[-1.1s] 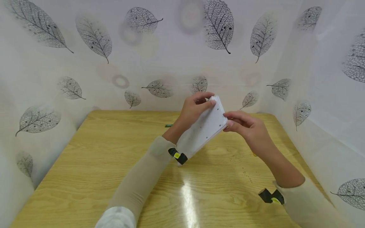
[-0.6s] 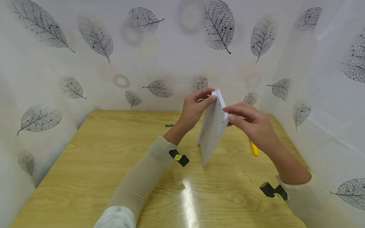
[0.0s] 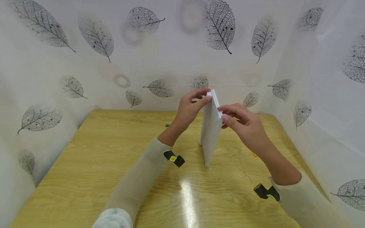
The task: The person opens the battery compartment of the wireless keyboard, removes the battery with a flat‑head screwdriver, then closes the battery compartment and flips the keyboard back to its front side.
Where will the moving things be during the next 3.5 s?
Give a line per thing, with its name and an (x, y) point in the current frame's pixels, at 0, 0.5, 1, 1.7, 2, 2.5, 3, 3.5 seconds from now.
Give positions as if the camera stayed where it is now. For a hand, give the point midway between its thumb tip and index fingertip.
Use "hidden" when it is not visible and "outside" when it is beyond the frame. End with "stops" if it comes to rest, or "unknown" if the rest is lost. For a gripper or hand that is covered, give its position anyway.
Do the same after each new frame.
white wireless keyboard: (210, 129) (204, 129) (198, 130) (186, 130) (181, 133) (176, 141) (177, 148) (177, 151)
left hand: (211, 94) (204, 92) (192, 93) (173, 97) (162, 101) (150, 114) (147, 129) (146, 137)
right hand: (221, 114) (209, 111) (197, 113) (187, 127) (187, 136) (191, 145) (192, 149) (191, 151)

